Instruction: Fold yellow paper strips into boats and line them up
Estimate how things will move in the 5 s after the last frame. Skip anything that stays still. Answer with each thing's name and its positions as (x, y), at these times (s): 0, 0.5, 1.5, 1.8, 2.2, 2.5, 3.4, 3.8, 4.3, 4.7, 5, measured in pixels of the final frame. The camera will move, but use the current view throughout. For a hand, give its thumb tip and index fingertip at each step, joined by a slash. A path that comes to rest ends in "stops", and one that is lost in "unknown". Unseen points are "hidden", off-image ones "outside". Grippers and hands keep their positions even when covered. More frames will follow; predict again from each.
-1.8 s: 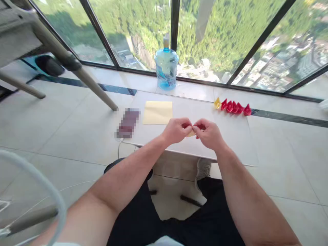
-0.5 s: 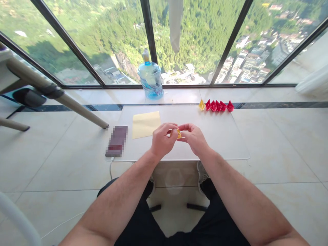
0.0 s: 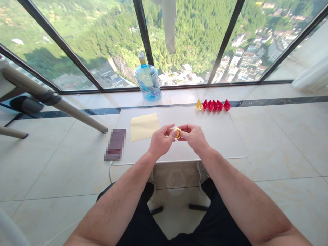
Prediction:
yellow paper boat: (177, 133) (176, 134) (176, 134) (176, 134) (175, 134) (175, 133) (175, 136) (176, 136) (175, 135) (172, 129) (179, 127)
left hand: (177, 131)/(175, 124) (178, 134)/(175, 134) (178, 137)/(178, 133) (176, 134)/(177, 132) (173, 132)/(175, 133) (172, 130)/(174, 134) (172, 135)/(173, 139) (174, 134)/(174, 135) (173, 132)/(173, 135) (172, 130)/(172, 127) (175, 128)/(179, 124)
right hand: (175, 131)/(178, 130) (178, 133)/(177, 132) (179, 134)/(178, 134) (177, 134)/(177, 135) (176, 132)/(177, 136) (175, 131)/(175, 134) (177, 133)/(178, 140) (176, 132)/(177, 135) (176, 133)/(176, 132) (175, 133)/(176, 135) (178, 129)/(179, 132)

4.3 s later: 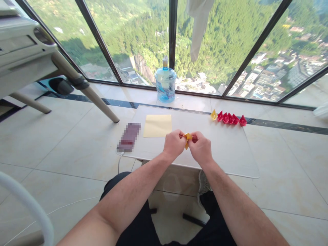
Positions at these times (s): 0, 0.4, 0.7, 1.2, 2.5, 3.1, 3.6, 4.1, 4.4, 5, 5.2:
yellow paper boat: (188, 139) (186, 133) (194, 133) (193, 133) (193, 135) (190, 138) (190, 138) (190, 139) (190, 136) (193, 135) (194, 134)
left hand: (186, 137)/(186, 139) (186, 135)/(186, 131) (190, 133)/(194, 130) (191, 133)/(193, 132) (194, 134)/(194, 131) (191, 133)/(190, 134) (192, 133)/(190, 133) (193, 134)/(191, 133) (191, 132)/(191, 131) (194, 135)/(194, 132) (196, 136)/(195, 133)

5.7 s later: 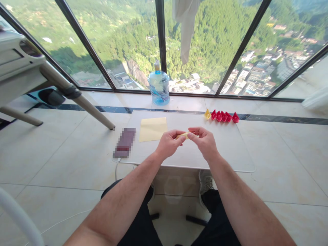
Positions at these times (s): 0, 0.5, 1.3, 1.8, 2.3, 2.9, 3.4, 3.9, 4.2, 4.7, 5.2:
left hand: (188, 136)/(187, 135) (186, 136)/(184, 135) (188, 136)/(185, 137) (183, 133)/(183, 134) (190, 141)/(189, 137) (184, 134)/(182, 132) (185, 137)/(183, 134) (188, 135)/(187, 134) (187, 135)/(184, 135) (188, 135)/(183, 134) (189, 136)/(184, 135)
right hand: (189, 134)/(189, 130) (186, 136)/(187, 135) (185, 136)/(186, 136) (189, 134)/(189, 137) (189, 131)/(190, 134) (184, 137)/(183, 137) (185, 137)/(183, 139) stops

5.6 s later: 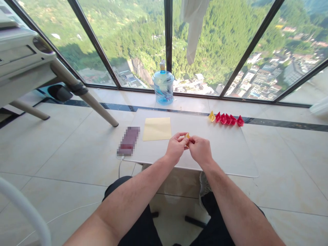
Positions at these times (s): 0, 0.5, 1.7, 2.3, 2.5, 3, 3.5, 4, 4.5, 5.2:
yellow paper boat: (188, 138) (189, 136) (238, 127) (239, 129) stops
left hand: (192, 137)/(189, 136) (187, 135)/(184, 130) (188, 137)/(187, 135) (188, 137)/(187, 136) (187, 139)/(187, 140) (165, 138)/(163, 135) stops
right hand: (188, 140)/(186, 143) (192, 139)/(191, 142) (237, 127)/(241, 131) (234, 125)/(234, 128) (197, 132)/(198, 136) (175, 131)/(173, 129) (171, 129)/(169, 127) (172, 131)/(170, 128) (166, 128)/(167, 120) (166, 129)/(163, 120)

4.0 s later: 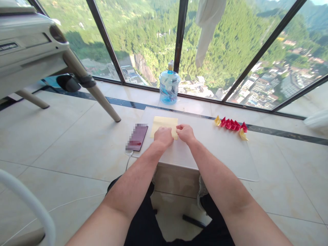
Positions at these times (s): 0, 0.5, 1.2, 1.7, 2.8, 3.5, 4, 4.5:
yellow paper sheet: (166, 126) (165, 127) (163, 125) (163, 125) (163, 122) (189, 133) (197, 138) (197, 136)
left hand: (172, 138)/(170, 135) (171, 136)/(171, 133) (171, 137)/(171, 133) (171, 137)/(171, 133) (171, 137)/(171, 133) (178, 130)/(174, 122) (192, 133)/(188, 133) (191, 131)/(189, 130)
right hand: (178, 131)/(176, 128) (172, 128)/(173, 120) (172, 129)/(170, 120) (172, 128)/(169, 118) (172, 128)/(171, 117) (199, 131)/(200, 131) (205, 140)/(207, 143) (206, 147)/(202, 139)

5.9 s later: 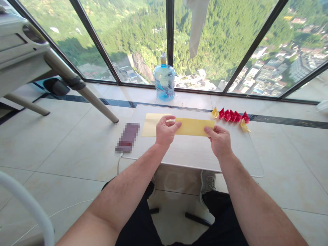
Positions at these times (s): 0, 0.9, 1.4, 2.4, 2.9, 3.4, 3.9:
yellow paper sheet: (193, 127) (193, 127) (193, 127) (195, 143) (197, 142) (193, 144) (193, 146)
left hand: (182, 122)/(176, 119) (183, 122)/(178, 122) (182, 121)/(178, 121) (192, 126)/(187, 131) (183, 119)/(183, 124) (190, 127)/(187, 131) (192, 128)/(188, 132)
right hand: (205, 128)/(204, 127) (205, 128)/(205, 127) (205, 127)/(206, 126) (196, 129)/(200, 134) (199, 127)/(202, 131) (198, 127)/(200, 131) (197, 127)/(198, 131)

